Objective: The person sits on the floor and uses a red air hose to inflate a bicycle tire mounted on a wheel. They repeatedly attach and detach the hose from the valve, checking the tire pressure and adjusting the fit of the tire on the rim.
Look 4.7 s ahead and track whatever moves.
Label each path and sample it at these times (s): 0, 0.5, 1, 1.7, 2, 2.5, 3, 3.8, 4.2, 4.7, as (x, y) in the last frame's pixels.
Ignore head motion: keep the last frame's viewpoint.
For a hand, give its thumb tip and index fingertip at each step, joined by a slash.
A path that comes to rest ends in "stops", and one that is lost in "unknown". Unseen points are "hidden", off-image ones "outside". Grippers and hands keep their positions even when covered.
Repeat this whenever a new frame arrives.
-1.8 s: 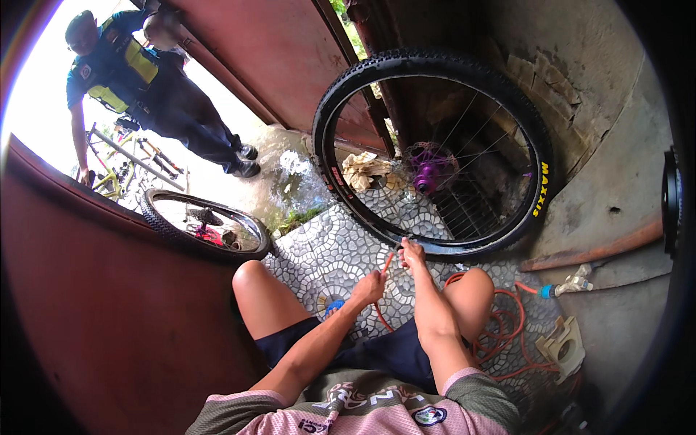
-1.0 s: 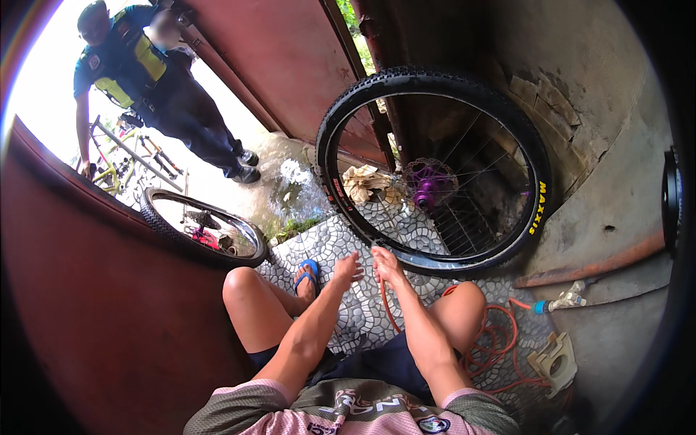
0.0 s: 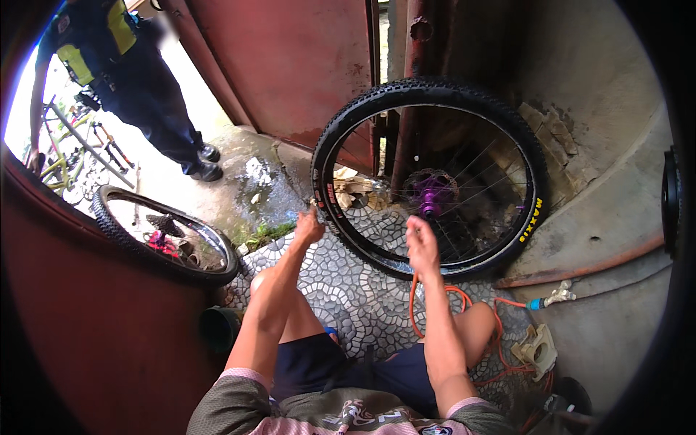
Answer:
thin orange hose: (412, 302) (423, 267) (389, 277) (381, 277) (382, 279) (391, 286) (396, 292) (450, 299) (453, 301) (410, 282)
left hand: (326, 221)/(314, 214) (335, 192)/(310, 178) (324, 196)/(316, 178) (324, 200)/(316, 180) (323, 195)/(310, 172) (325, 181)/(317, 175) (323, 180)/(320, 178) (312, 215)/(296, 205) (335, 152)/(322, 147) (327, 152)/(319, 152)
right hand: (408, 230)/(407, 221) (399, 158)/(394, 155) (366, 194)/(365, 188) (353, 212)/(353, 207) (352, 211)/(351, 205) (362, 214)/(361, 208) (363, 221)/(363, 215) (375, 224)/(374, 217) (378, 222)/(377, 215) (397, 188)/(395, 184)

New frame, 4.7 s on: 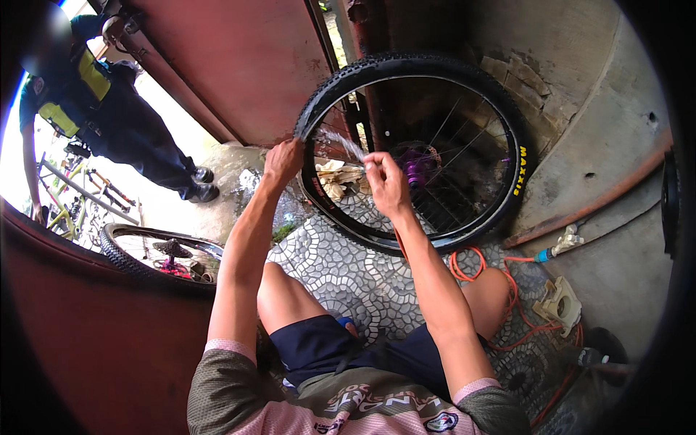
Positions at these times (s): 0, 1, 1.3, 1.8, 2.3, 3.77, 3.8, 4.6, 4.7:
thin orange hose: (405, 253) (406, 192) (419, 192) (483, 242) (489, 262) (490, 255) (491, 255) (480, 228) (482, 215)
left hand: (304, 146)/(297, 148) (305, 148)/(297, 149) (398, 173)/(390, 160) (457, 141)/(459, 135) (486, 120)/(461, 85) (491, 177)/(500, 153) (487, 164)/(490, 136) (438, 92)/(440, 75) (440, 88)/(440, 74)
right hand: (372, 164)/(371, 160) (402, 83)/(402, 75) (441, 75)/(446, 72) (515, 169)/(512, 166) (509, 201)/(506, 195) (516, 192)/(518, 180) (517, 193)/(519, 181) (489, 155)/(484, 139) (477, 129)/(471, 116)

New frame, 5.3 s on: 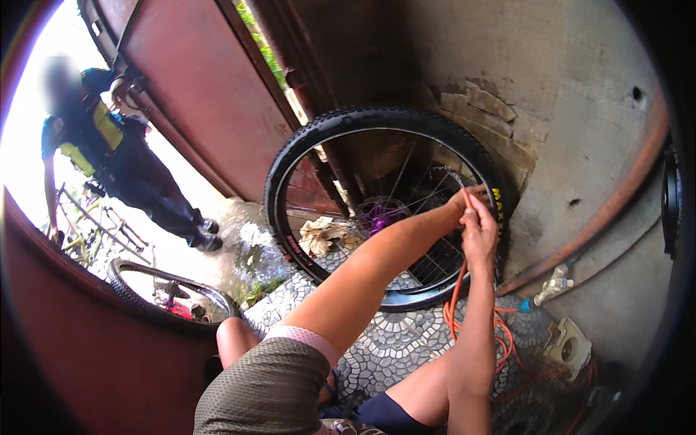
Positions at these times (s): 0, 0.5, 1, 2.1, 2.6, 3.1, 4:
thin orange hose: (457, 288) (447, 303) (459, 294) (487, 306) (488, 310) (478, 307) (500, 294)
left hand: (480, 211)/(486, 204) (372, 160)/(360, 135) (455, 177)/(443, 141) (464, 251)/(465, 233) (469, 255)/(474, 245) (477, 201)/(480, 206) (311, 217)/(318, 226)
right hand: (466, 210)/(464, 197) (463, 206)/(461, 192) (486, 206)/(486, 189) (504, 234)/(503, 220) (506, 239)/(504, 221) (495, 235)/(495, 218) (486, 197)/(509, 179)

